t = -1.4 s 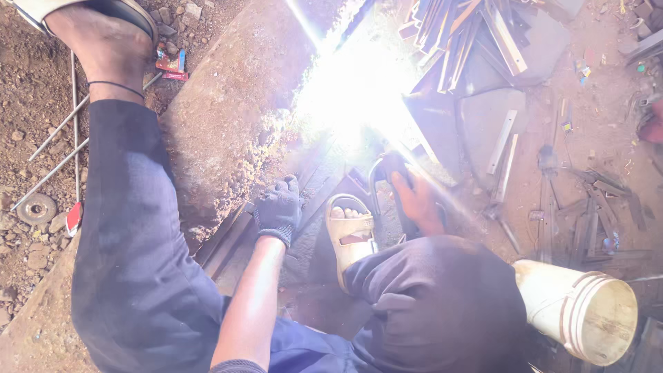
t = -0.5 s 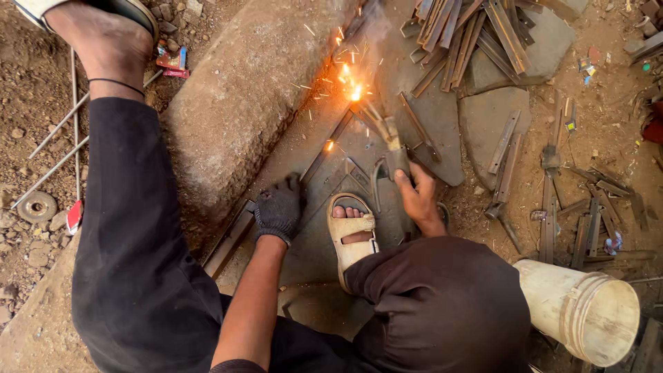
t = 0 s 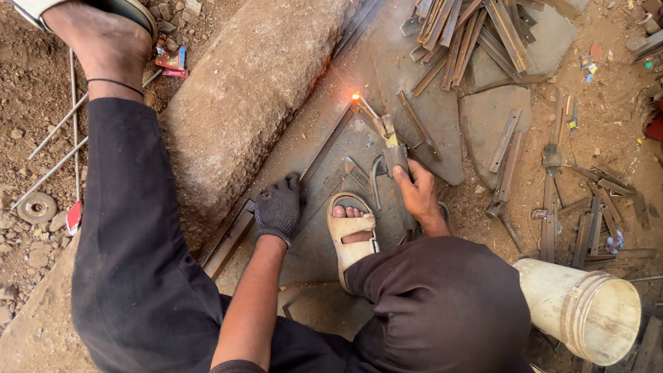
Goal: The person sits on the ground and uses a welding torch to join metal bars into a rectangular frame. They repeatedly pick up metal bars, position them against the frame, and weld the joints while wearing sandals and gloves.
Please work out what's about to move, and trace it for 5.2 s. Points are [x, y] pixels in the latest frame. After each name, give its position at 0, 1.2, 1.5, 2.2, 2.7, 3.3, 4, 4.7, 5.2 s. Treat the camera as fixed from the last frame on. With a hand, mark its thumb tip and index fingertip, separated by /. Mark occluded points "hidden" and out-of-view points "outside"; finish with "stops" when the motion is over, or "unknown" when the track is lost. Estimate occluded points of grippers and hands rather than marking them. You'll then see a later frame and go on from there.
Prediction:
welding electrode holder: [395, 157] [462, 218] [456, 226] stops
steel try square: [350, 166] [350, 166] [356, 173] [363, 132] [362, 131] [357, 133] stops
left hand: [298, 194]/[292, 174] [303, 199]/[289, 174] [304, 197]/[291, 172] [303, 202]/[291, 177] [301, 204]/[290, 178] [304, 206]/[288, 176] [295, 209]/[286, 180] stops
right hand: [397, 168]/[394, 162] [449, 226]/[469, 224] [359, 199]/[366, 186] [366, 149]/[372, 144] [362, 149]/[376, 128] [358, 146]/[378, 126] [358, 145]/[379, 126] [358, 146]/[379, 126] [358, 147]/[371, 140]

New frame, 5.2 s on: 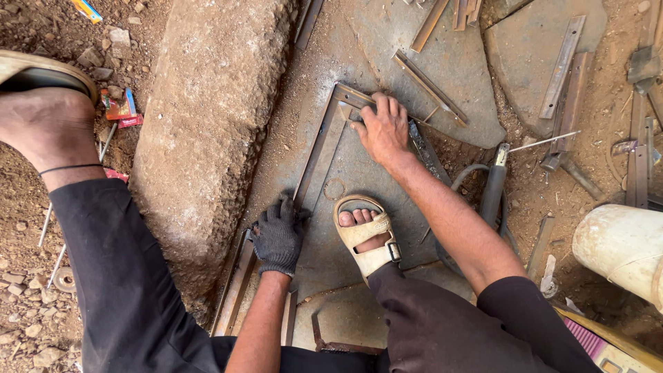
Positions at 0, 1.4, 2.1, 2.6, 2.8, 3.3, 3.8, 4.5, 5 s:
welding electrode holder: [494, 185] [494, 185] [494, 185] [494, 185] [488, 183] [462, 195] [388, 212] [383, 196] [384, 205]
welded L-shaped angle iron frame: [322, 128] [321, 128] [321, 127] [318, 139] [315, 149] [312, 158] [310, 162] [307, 174] [308, 165]
steel try square: [347, 112] [345, 113] [347, 109] [346, 152] stops
left hand: [305, 221]/[287, 194] [307, 217]/[286, 192] [306, 216]/[286, 191] [300, 220]/[285, 196] [298, 225]/[277, 204] [294, 235]/[284, 221] [297, 237]/[285, 223] [292, 234]/[294, 228] [291, 234]/[282, 220]
right hand: [353, 129]/[365, 115] [352, 127]/[362, 120] [355, 122]/[365, 124] [454, 174]/[485, 160] [466, 191]/[496, 186] [474, 221]/[491, 194] [399, 225]/[405, 197] [395, 210]/[400, 182] [393, 215]/[399, 188]

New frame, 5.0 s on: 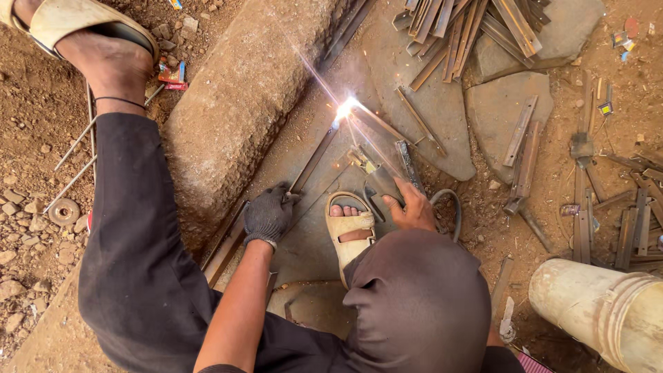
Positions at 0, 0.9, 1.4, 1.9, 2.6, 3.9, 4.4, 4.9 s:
welding electrode holder: [382, 179] [382, 179] [384, 180] [383, 178] [383, 177] [472, 231] stops
welded L-shaped angle iron frame: [326, 141] [327, 139] [328, 139] [326, 138] [325, 142] [352, 111] [383, 52] outside
spatter-covered earth bar on cable: [408, 167] [408, 167] [408, 167] [408, 167] [408, 167] [408, 167] [420, 159] [428, 150]
left hand: [293, 195]/[287, 185] [295, 194]/[288, 185] [294, 195]/[288, 182] [294, 196]/[288, 186] [295, 196]/[294, 191] [318, 160]/[300, 144] [355, 114]/[349, 115] outside
right hand: [387, 196]/[395, 177] [386, 197]/[395, 178] [388, 198]/[396, 180] [386, 196]/[395, 178] [385, 195]/[395, 175] [408, 191]/[425, 182] [420, 185]/[430, 181] [429, 187]/[438, 181]

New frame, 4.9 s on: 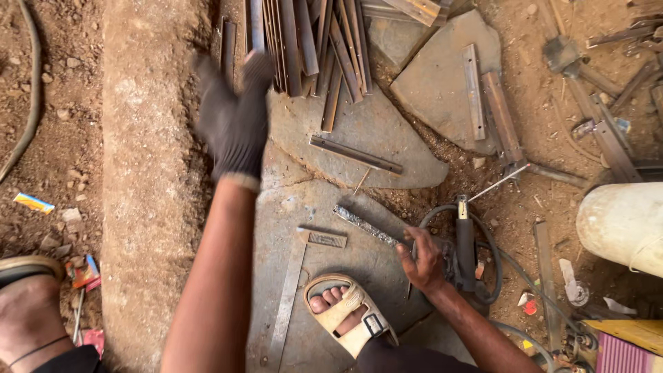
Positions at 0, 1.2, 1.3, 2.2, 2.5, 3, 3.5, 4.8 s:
spatter-covered earth bar on cable: [370, 228] outside outside outside outside [362, 248] [380, 225] [401, 238]
short angle iron bar with holes: [474, 91] [474, 91] [474, 91] [474, 91] [474, 91] [474, 91] [474, 91] [493, 86]
left hand: [250, 56]/[195, 53] [268, 372]/[245, 362] outside/[244, 363] outside/[210, 362] [271, 363]/[232, 342] [266, 266]/[243, 248] [264, 321]/[223, 301] [286, 329]/[254, 311]
right hand: [401, 245]/[408, 226] [566, 352]/[578, 332] [594, 357]/[606, 335] outside [537, 300]/[564, 267] [345, 249]/[346, 220] [384, 222]/[389, 200] [478, 130]/[498, 116]

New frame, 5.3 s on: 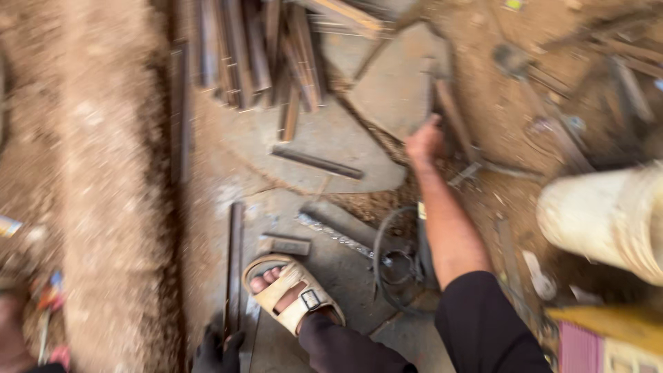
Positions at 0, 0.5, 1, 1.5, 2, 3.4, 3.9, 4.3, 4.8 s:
long rusty angle iron bar: [234, 264] [243, 260] [242, 248] stops
short angle iron bar with holes: [430, 98] [414, 131] [317, 186] [290, 196] [288, 198] [296, 200] stops
left hand: [241, 329]/[216, 318] [249, 309]/[231, 297] [242, 298]/[226, 280] [248, 300]/[229, 281] [249, 302]/[230, 280] [249, 300]/[233, 282] [252, 299]/[233, 281] stops
right hand: [413, 136]/[434, 120] [407, 154]/[406, 152] [339, 205]/[352, 184] [309, 204]/[324, 189] [310, 199]/[317, 193] [343, 164]/[352, 173] [346, 190]/[352, 184] [339, 192]/[344, 187] [343, 202]/[344, 190]

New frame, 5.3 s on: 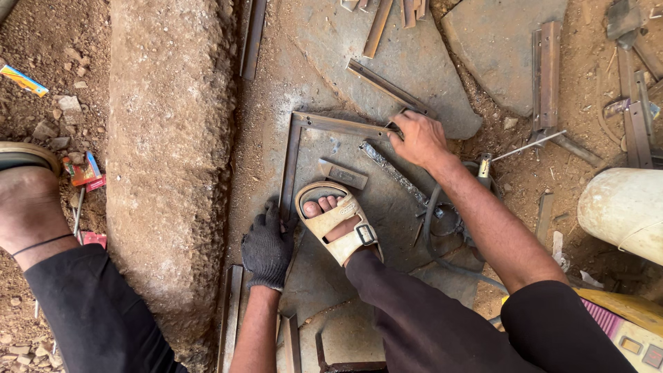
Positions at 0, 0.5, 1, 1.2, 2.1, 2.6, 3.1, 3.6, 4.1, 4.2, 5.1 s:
steel try square: [328, 170] [328, 170] [328, 170] [328, 170] [328, 170] [328, 170] [328, 169] [318, 138] [308, 127] stops
long rusty angle iron bar: [290, 169] [290, 168] [289, 167] [290, 166] [289, 166] [285, 172] [285, 184] [287, 178] [286, 170] stops
left hand: [290, 221]/[270, 199] [290, 222]/[270, 199] [284, 225]/[269, 199] [288, 224]/[270, 198] [291, 221]/[269, 198] [270, 223]/[259, 210] [261, 223]/[255, 212] [270, 225]/[261, 211] [285, 230]/[272, 214] stops
right hand: [391, 137]/[393, 120] [386, 134]/[384, 122] [373, 133]/[378, 115] [342, 125]/[345, 104] [303, 118]/[301, 106] [345, 159]/[349, 151] [344, 186]/[341, 162] [336, 153]/[332, 129] [329, 142]/[332, 130] [321, 142]/[327, 126] [315, 138]/[328, 117]

